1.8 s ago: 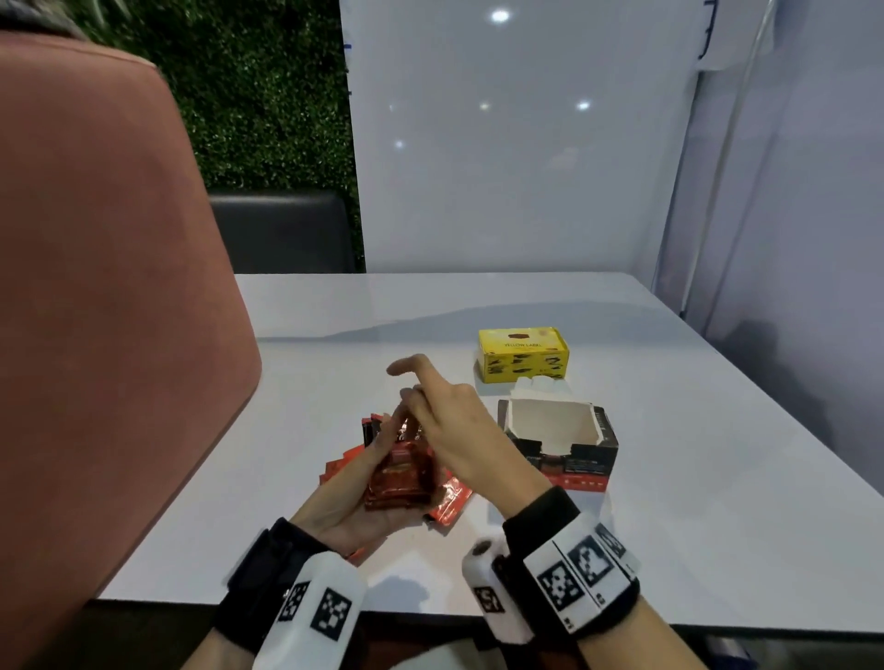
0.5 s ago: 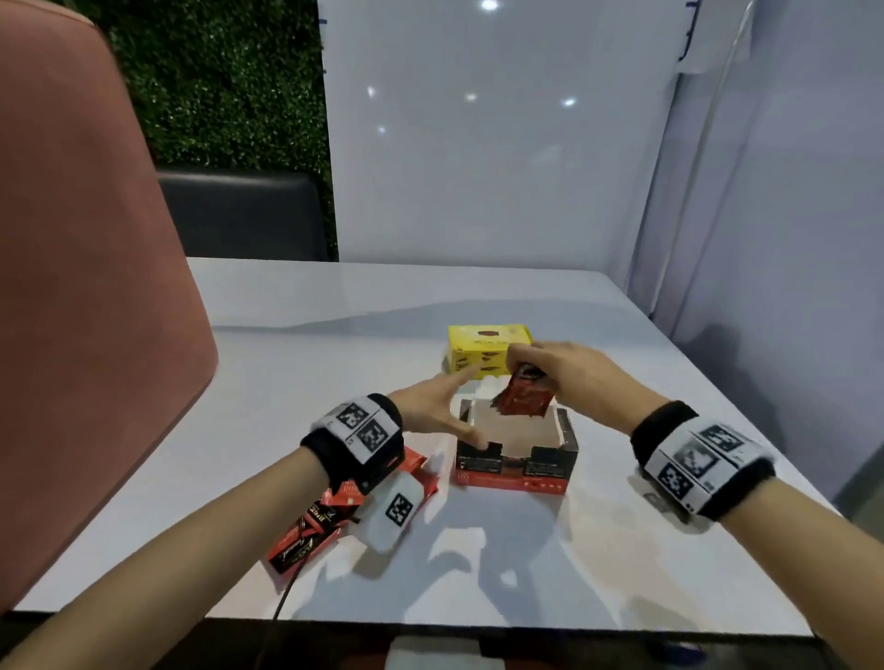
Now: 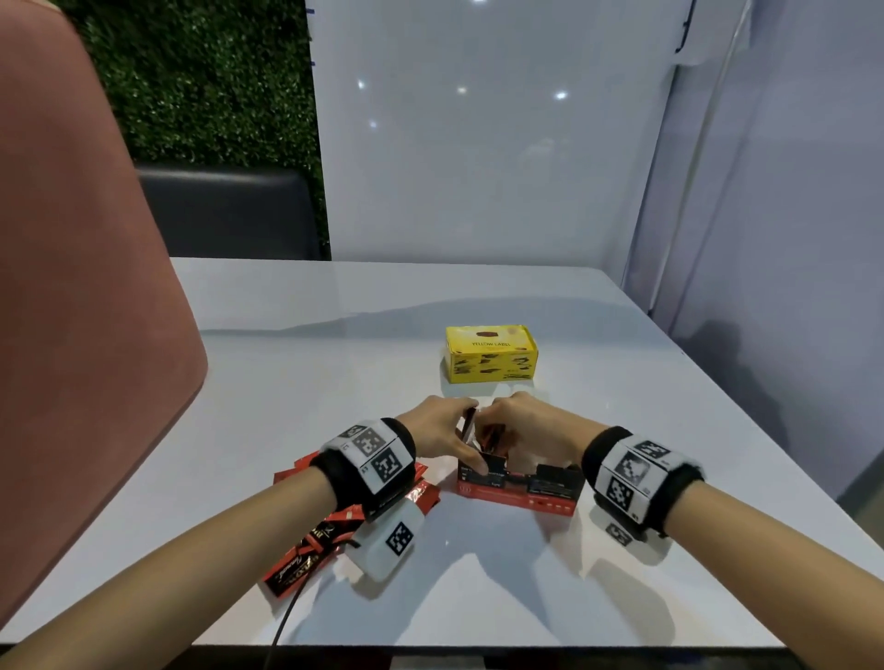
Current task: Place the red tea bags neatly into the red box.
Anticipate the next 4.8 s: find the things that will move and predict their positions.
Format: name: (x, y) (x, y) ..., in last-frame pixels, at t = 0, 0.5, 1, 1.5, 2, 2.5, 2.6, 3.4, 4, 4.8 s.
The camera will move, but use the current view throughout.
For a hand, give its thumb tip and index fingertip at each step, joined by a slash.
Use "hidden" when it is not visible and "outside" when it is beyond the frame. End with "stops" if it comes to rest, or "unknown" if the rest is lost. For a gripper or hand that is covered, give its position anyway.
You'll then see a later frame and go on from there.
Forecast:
red and black tea box: (521, 478) (513, 463) (523, 462) (523, 452) (532, 497) stops
stack of red tea bags: hidden hidden hidden hidden hidden hidden hidden (256, 498) (308, 480) (239, 511)
left hand: (488, 465)/(484, 415) (486, 468)/(473, 420) (481, 475)/(491, 423) (483, 472)/(483, 389) (287, 509)/(282, 484) (326, 453)/(325, 422) (343, 451)/(339, 415) (261, 442)/(308, 479) (331, 451)/(357, 449) (251, 470)/(293, 474)
right hand: (505, 459)/(478, 444) (527, 420)/(518, 426) (509, 442)/(500, 440) (504, 450)/(495, 444) (387, 488)/(387, 474) (379, 459)/(364, 455) (370, 447)/(353, 431) (361, 444)/(356, 433) (346, 482)/(351, 484) (368, 416)/(366, 412)

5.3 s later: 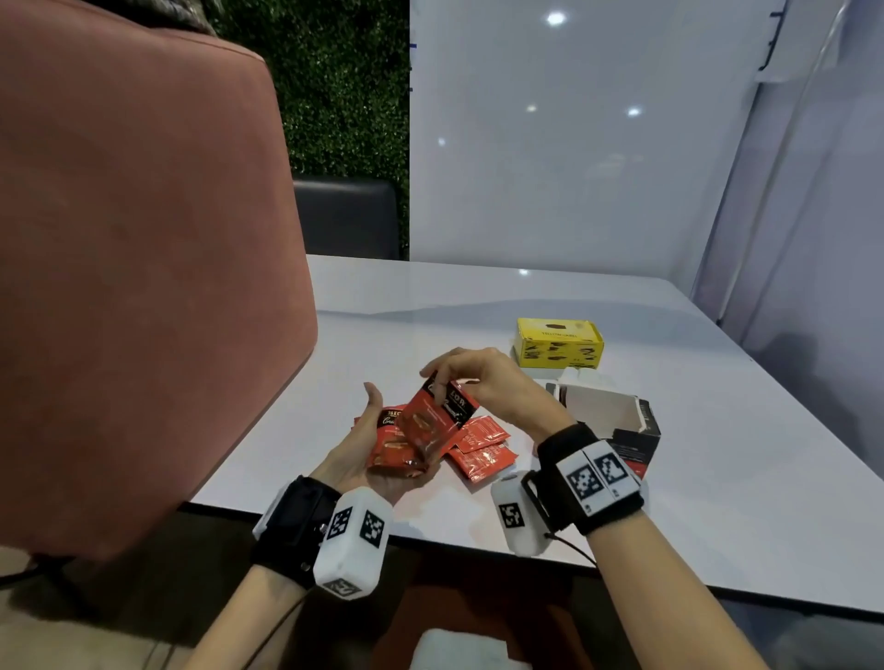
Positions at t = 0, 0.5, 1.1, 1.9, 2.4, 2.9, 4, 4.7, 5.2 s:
red and black tea box: (612, 423) (612, 423) (612, 423) (612, 423) (612, 423) (601, 442) (593, 440) (598, 430) (598, 430)
stack of red tea bags: (395, 445) (408, 454) (365, 430) (409, 426) (550, 366) (589, 422) (566, 405) stops
stack of red tea bags: hidden hidden hidden hidden hidden hidden hidden (378, 433) (377, 396)
red tea bag: (437, 416) (420, 436) hidden hidden hidden hidden hidden hidden hidden
left hand: (373, 377)/(442, 434) (416, 394)/(467, 432) (363, 391)/(401, 405) (407, 369)/(445, 408) (577, 385)/(525, 331) (569, 434)/(565, 369) (569, 434)/(558, 367) (381, 447)/(371, 416) (388, 390)/(389, 381)
right hand: (455, 392)/(441, 401) (424, 406)/(422, 418) (440, 442)/(444, 407) (417, 426)/(408, 416) (557, 371)/(539, 354) (590, 417)/(569, 412) (585, 415)/(574, 407) (477, 427)/(481, 418) (459, 419)/(480, 418)

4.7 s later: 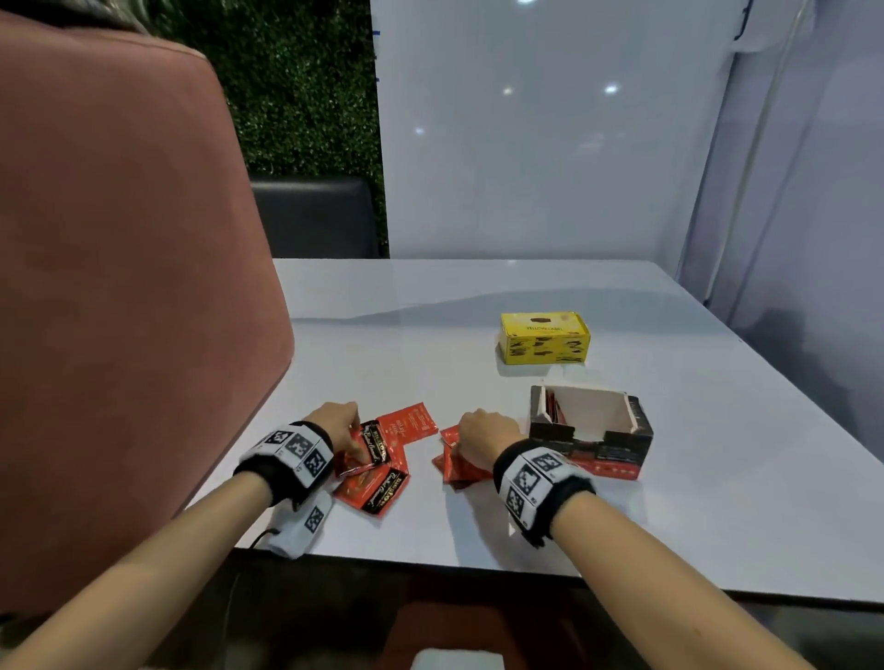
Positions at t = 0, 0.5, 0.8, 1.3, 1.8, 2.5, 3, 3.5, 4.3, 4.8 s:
stack of red tea bags: (362, 448) (355, 412) (367, 437) (388, 458) (381, 493) (352, 479) (368, 479) (356, 465) (365, 476) (369, 478)
red tea bag: hidden hidden hidden hidden hidden (459, 460) (397, 386) (362, 471) hidden hidden
red tea bag: hidden hidden hidden hidden hidden hidden (437, 466) (437, 466) (350, 478) hidden
left hand: (365, 463)/(353, 430) (366, 405)/(367, 394) (374, 433)/(379, 420) (372, 428)/(398, 432) (361, 423)/(412, 445) (363, 447)/(395, 446) (365, 435)/(408, 439) (361, 432)/(387, 415) (329, 407)/(400, 440) (367, 416)/(413, 445)
right hand: (463, 435)/(468, 425) (444, 429)/(466, 425) (455, 427)/(461, 420) (418, 428)/(438, 414) (397, 471)/(371, 444) (467, 454)/(458, 437) (420, 401)/(426, 400) (361, 480)/(380, 531) (398, 446)/(385, 422) (383, 501)/(370, 484)

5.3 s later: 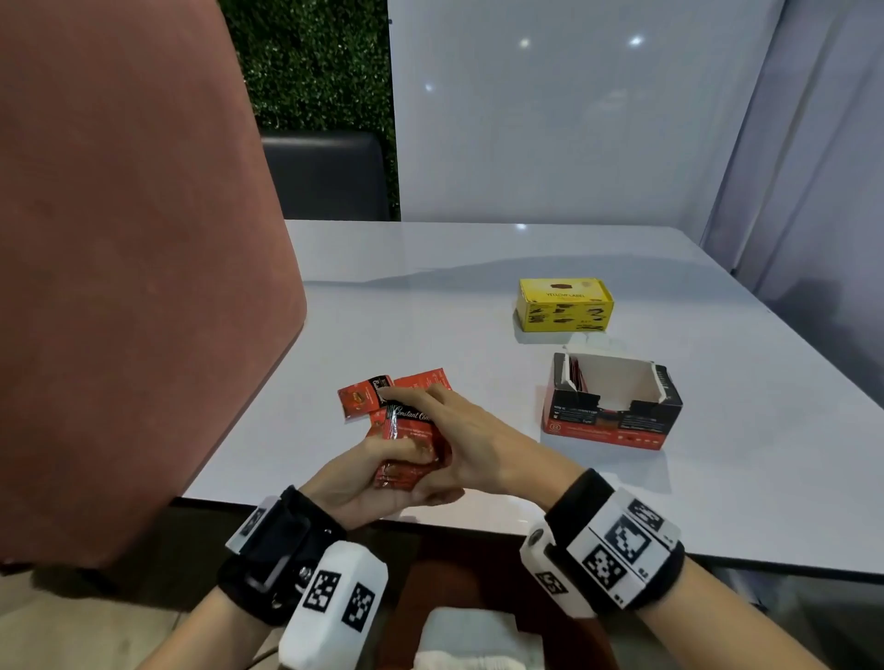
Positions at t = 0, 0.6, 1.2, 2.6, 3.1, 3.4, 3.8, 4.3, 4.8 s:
stack of red tea bags: (407, 446) (590, 354) (590, 382) (586, 376) stops
stack of red tea bags: (365, 397) (365, 397) (365, 397) (365, 397) (353, 366) (356, 396) (332, 430) (328, 436) (341, 418)
red tea bag: hidden hidden (391, 440) (391, 440) (404, 444) (426, 400) (332, 430) hidden hidden
red tea bag: hidden hidden hidden (397, 415) (397, 415) (397, 415) (397, 415) (367, 376) (334, 413)
left hand: (439, 460)/(457, 433) (575, 397)/(525, 295) (578, 411)/(558, 325) (366, 395)/(355, 372) (358, 386)/(362, 388) (362, 362)/(390, 402) (366, 417)/(381, 419) (294, 390)/(369, 420) (377, 403)/(389, 407)
right hand: (411, 493)/(383, 387) (619, 342)/(585, 326) (594, 401)/(574, 397) (431, 428)/(439, 422) (420, 444)/(425, 422) (439, 377)/(422, 369) (386, 369)/(366, 362) (381, 362)/(375, 351) (411, 360)/(407, 359)

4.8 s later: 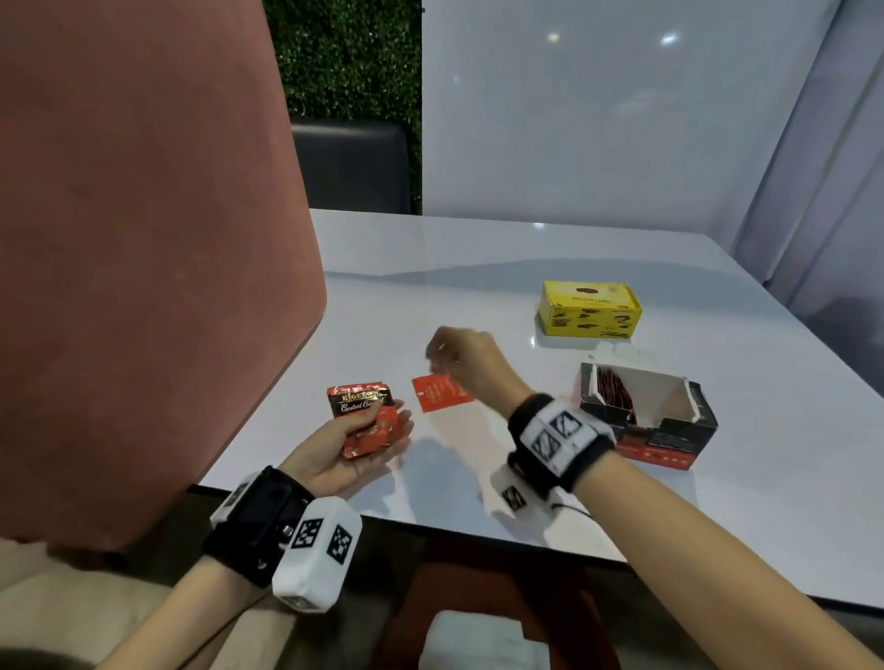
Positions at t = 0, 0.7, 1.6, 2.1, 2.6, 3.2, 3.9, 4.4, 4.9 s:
red and black tea box: (646, 413) (646, 413) (646, 413) (654, 421) (632, 419) (617, 418) (586, 418) (562, 415) (562, 416)
stack of red tea bags: (365, 419) (401, 415) (488, 419) (661, 360) (650, 396) (613, 396) (575, 399) (549, 406) hidden
red tea bag: (442, 392) (420, 356) hidden hidden hidden hidden hidden hidden hidden
left hand: (399, 404)/(410, 407) (367, 354)/(430, 395) (517, 473)/(539, 452) (626, 426)/(567, 313) (588, 430)/(586, 361) (576, 432)/(574, 360) (550, 433)/(526, 358) (512, 440)/(503, 377) (512, 441)/(500, 373)
right hand: (433, 360)/(429, 359) (456, 348)/(443, 341) (481, 478)/(456, 408) (683, 336)/(638, 330) (639, 386)/(621, 382) (625, 391)/(603, 371) (596, 372)/(594, 379) (612, 322)/(590, 329) (581, 396)/(571, 389)

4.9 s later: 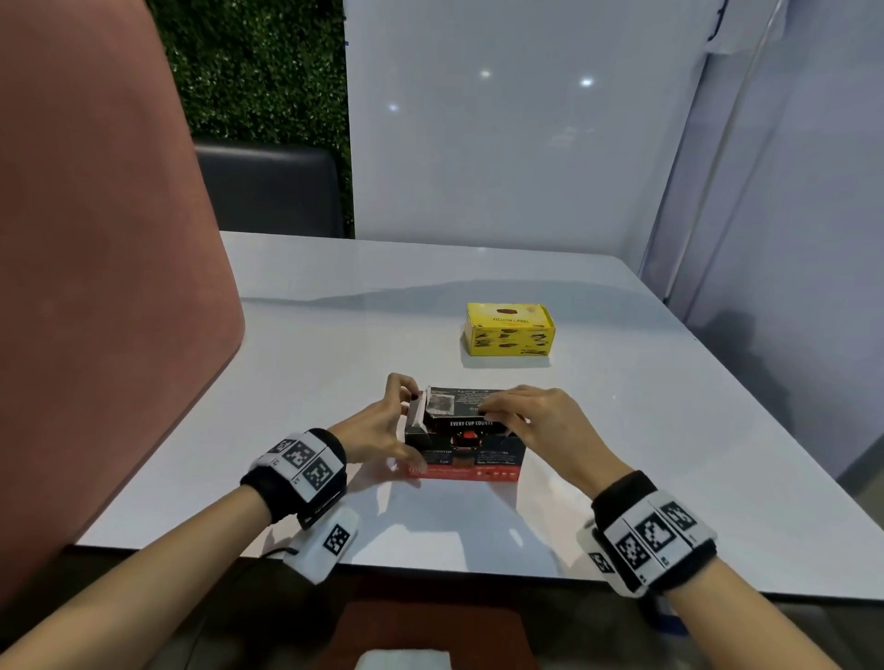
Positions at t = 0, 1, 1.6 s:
red and black tea box: (466, 437) (471, 438) (467, 395)
left hand: (429, 464)/(416, 396) (445, 447)/(461, 391) (438, 402)/(453, 367)
right hand: (489, 415)/(481, 408) (489, 429)/(479, 418) (555, 342)/(545, 312)

